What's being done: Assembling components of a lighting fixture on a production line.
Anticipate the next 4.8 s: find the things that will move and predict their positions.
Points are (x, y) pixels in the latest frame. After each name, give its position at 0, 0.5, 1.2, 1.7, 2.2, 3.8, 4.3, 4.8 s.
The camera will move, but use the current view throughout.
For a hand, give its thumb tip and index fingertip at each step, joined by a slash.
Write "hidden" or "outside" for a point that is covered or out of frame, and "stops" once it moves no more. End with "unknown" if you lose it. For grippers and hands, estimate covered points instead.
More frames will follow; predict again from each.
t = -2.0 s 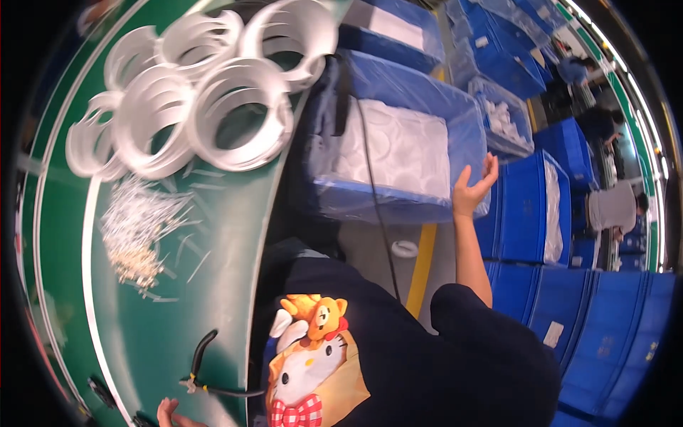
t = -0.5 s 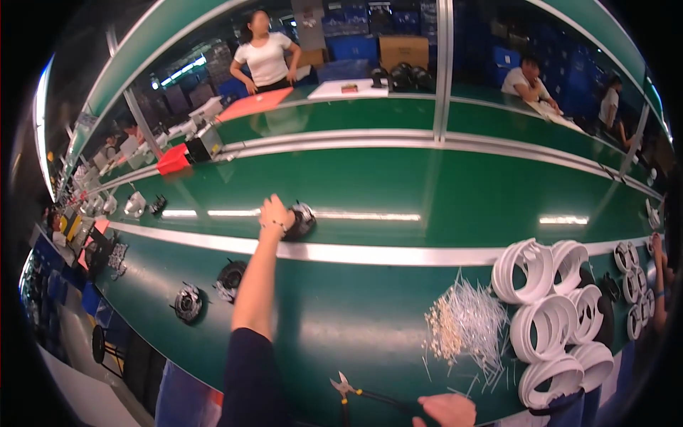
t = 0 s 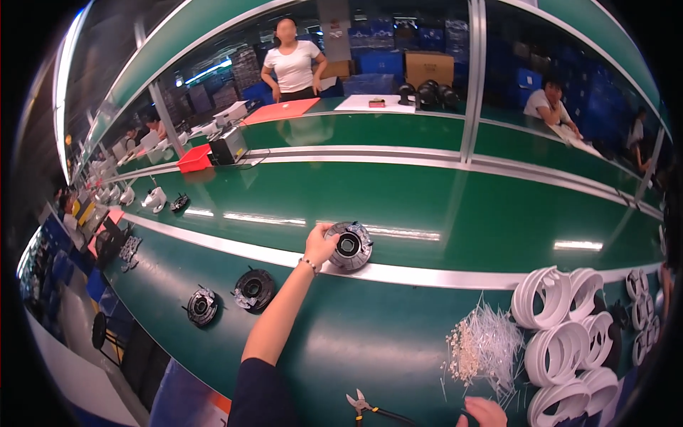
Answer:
black disc with circuit board: (348, 246) (365, 269) (374, 272) (363, 276) (373, 266) (388, 311) (389, 317) (358, 261)
white plastic ring: (558, 407) (558, 407) (560, 395) (543, 342) (382, 340) (387, 309) (390, 315) (364, 261)
left hand: (340, 236)/(336, 228) (377, 261)/(380, 249) (380, 272)/(379, 258) (370, 267)/(369, 253) (364, 267)/(359, 250) (373, 268)/(405, 273) (367, 271)/(406, 280) (352, 243)/(373, 242)
right hand: (470, 412)/(476, 401) (563, 395)/(567, 399) (559, 386)/(555, 400) (507, 387)/(519, 379) (396, 373)/(395, 366) (380, 332)/(407, 274) (385, 341)/(408, 276) (401, 360)/(425, 311)

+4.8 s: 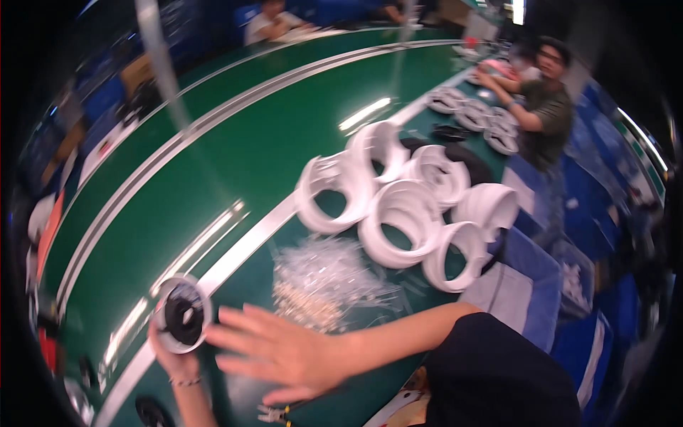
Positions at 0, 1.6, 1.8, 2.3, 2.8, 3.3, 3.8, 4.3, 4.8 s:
black disc with circuit board: (184, 313) (291, 131) stops
black disc with circuit board: (154, 413) (154, 413) (162, 409) (174, 356) (174, 328) (241, 315) (235, 339) (235, 345) (201, 347)
white plastic ring: (182, 313) (292, 130) stops
white plastic ring: (455, 256) (498, 243) (325, 361) (261, 368) (240, 375) (235, 321) (227, 340) (230, 345) (196, 346)
left hand: (151, 319)/(164, 299) (138, 426)/(115, 417) (154, 409)/(139, 405) (168, 364)/(169, 362) (186, 342)/(162, 332) (267, 339)/(225, 302) (198, 328)/(245, 302) (215, 341)/(244, 310) (186, 340)/(206, 313)
right hand: (271, 395)/(224, 356) (512, 281)/(514, 261) (356, 395)/(332, 389) (316, 393)/(307, 392) (280, 399)/(230, 352) (258, 358)/(268, 264) (267, 378)/(245, 294) (270, 380)/(243, 292) (239, 377)/(229, 308)

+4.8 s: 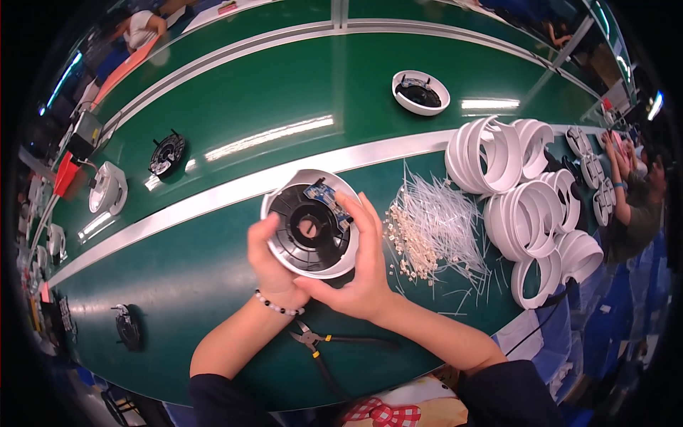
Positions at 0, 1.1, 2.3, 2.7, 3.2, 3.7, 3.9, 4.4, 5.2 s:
black disc with circuit board: (309, 227) (352, 104) (372, 58) stops
black disc with circuit board: (168, 154) (168, 154) (220, 139) (255, 135) (284, 89) (329, 104) (406, 171) (382, 225) (359, 235)
white plastic ring: (311, 223) (386, 98) (374, 56) stops
white plastic ring: (536, 279) (534, 280) (432, 248) (314, 271) (301, 253) (408, 210) (430, 187) (395, 225) (361, 239)
left hand: (267, 213)/(306, 193) (268, 103)/(279, 102) (217, 136)/(197, 117) (243, 122)/(237, 118) (262, 84)/(257, 77) (304, 107)/(302, 87) (385, 185)/(393, 141) (359, 186)/(395, 196) (308, 180)/(378, 196)
right hand: (303, 281)/(351, 200) (502, 289)/(515, 293) (448, 308)/(468, 284) (334, 295)/(353, 273) (298, 296)/(299, 213) (373, 282)/(469, 160) (398, 244)/(485, 158) (385, 278)/(442, 176) (366, 288)/(390, 190)

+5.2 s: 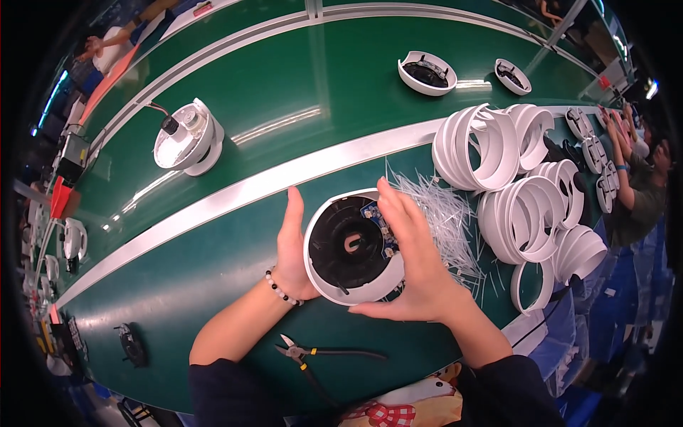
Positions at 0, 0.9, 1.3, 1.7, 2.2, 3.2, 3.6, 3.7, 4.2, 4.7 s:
black disc with circuit board: (352, 243) (261, 219) (132, 190) (201, 135) stops
white plastic ring: (354, 248) (263, 217) (132, 190) (200, 134) stops
white fixture housing with wire: (189, 140) (189, 140) (189, 140) (189, 140) (270, 97) (312, 177) (315, 182) (315, 184) (304, 138) (365, 62)
black and yellow cutting pliers: (305, 357) (305, 357) (305, 357) (305, 357) (324, 344) (373, 220) (388, 216) (389, 213) (411, 219) (400, 288)
left hand: (294, 187)/(371, 200) (241, 191)/(263, 177) (153, 184)/(161, 170) (174, 168)/(144, 163) (272, 96)/(290, 97) (289, 237)/(289, 174) (294, 235)/(294, 182) (292, 235)/(291, 175) (295, 183)/(285, 136) (368, 77)/(376, 71)
right hand: (363, 298)/(382, 199) (336, 361)/(328, 307) (341, 398)/(301, 350) (342, 409)/(307, 353) (371, 363)/(338, 336) (416, 241)/(364, 222) (425, 234)/(381, 219) (427, 230)/(384, 219) (430, 248)/(391, 218) (428, 317)/(378, 284)

